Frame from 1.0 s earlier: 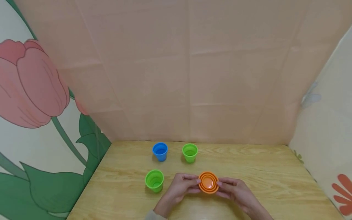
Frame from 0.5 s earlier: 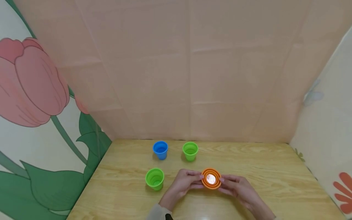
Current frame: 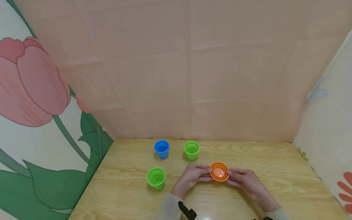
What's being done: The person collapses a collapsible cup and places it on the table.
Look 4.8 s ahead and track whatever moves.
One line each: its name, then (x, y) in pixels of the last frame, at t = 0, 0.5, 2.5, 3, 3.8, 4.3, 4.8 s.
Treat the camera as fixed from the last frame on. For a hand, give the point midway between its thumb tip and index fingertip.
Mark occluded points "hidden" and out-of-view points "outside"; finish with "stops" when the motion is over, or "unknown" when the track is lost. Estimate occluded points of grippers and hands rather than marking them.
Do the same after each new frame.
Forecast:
orange collapsible cup: (219, 172) (227, 161) (232, 156) stops
left hand: (219, 170) (227, 160) (233, 154) (226, 148) (196, 147) (195, 150) (196, 150)
right hand: (233, 172) (241, 161) (247, 153) (251, 152) (223, 149) (212, 150) (203, 152)

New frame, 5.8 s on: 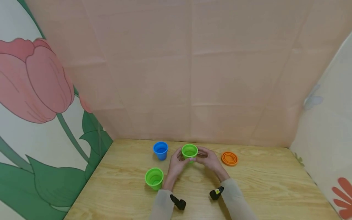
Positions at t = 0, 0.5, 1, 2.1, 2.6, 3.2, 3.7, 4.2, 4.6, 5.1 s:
green collapsible cup: (190, 153) (195, 152) (202, 158) (201, 186) (199, 182) (202, 184) (201, 185) (201, 186) stops
left hand: (196, 152) (202, 151) (209, 157) (205, 187) (204, 182) (201, 178) (199, 177) (202, 178) (200, 178) (199, 179)

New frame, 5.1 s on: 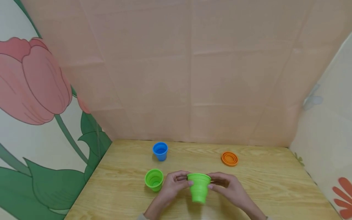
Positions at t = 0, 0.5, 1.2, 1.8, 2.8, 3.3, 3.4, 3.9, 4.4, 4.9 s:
left hand: (199, 180) (200, 180) (200, 179) (200, 178) (202, 179) (203, 181) (203, 181) (203, 184) (205, 186) (204, 188)

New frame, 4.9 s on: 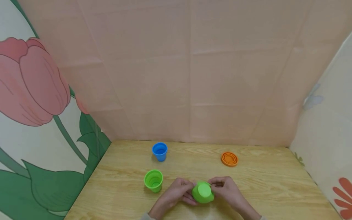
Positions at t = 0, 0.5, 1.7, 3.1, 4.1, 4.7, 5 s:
green collapsible cup: (203, 192) (201, 189) (200, 185) (205, 184) (205, 182) (203, 185) (203, 185)
left hand: (204, 189) (202, 185) (202, 186) (207, 186) (206, 180) (205, 185) (204, 185)

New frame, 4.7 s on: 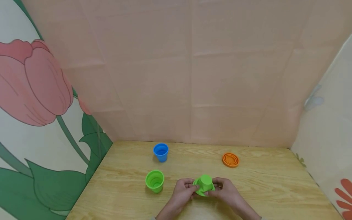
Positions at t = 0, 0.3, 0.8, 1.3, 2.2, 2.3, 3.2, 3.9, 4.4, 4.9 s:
green collapsible cup: (204, 185) (204, 186) (202, 186) (203, 186) (203, 190) (203, 191) (204, 194) (204, 195) (206, 194) (206, 192)
right hand: (213, 189) (213, 189) (213, 184) (215, 182) (213, 184) (213, 185) (214, 189) (215, 191) (215, 189) (216, 186)

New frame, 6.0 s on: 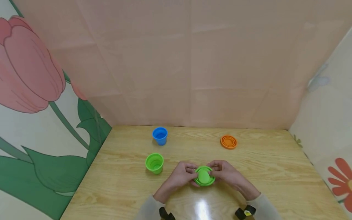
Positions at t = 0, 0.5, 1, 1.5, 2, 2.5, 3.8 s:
green collapsible cup: (205, 176) (202, 171) stops

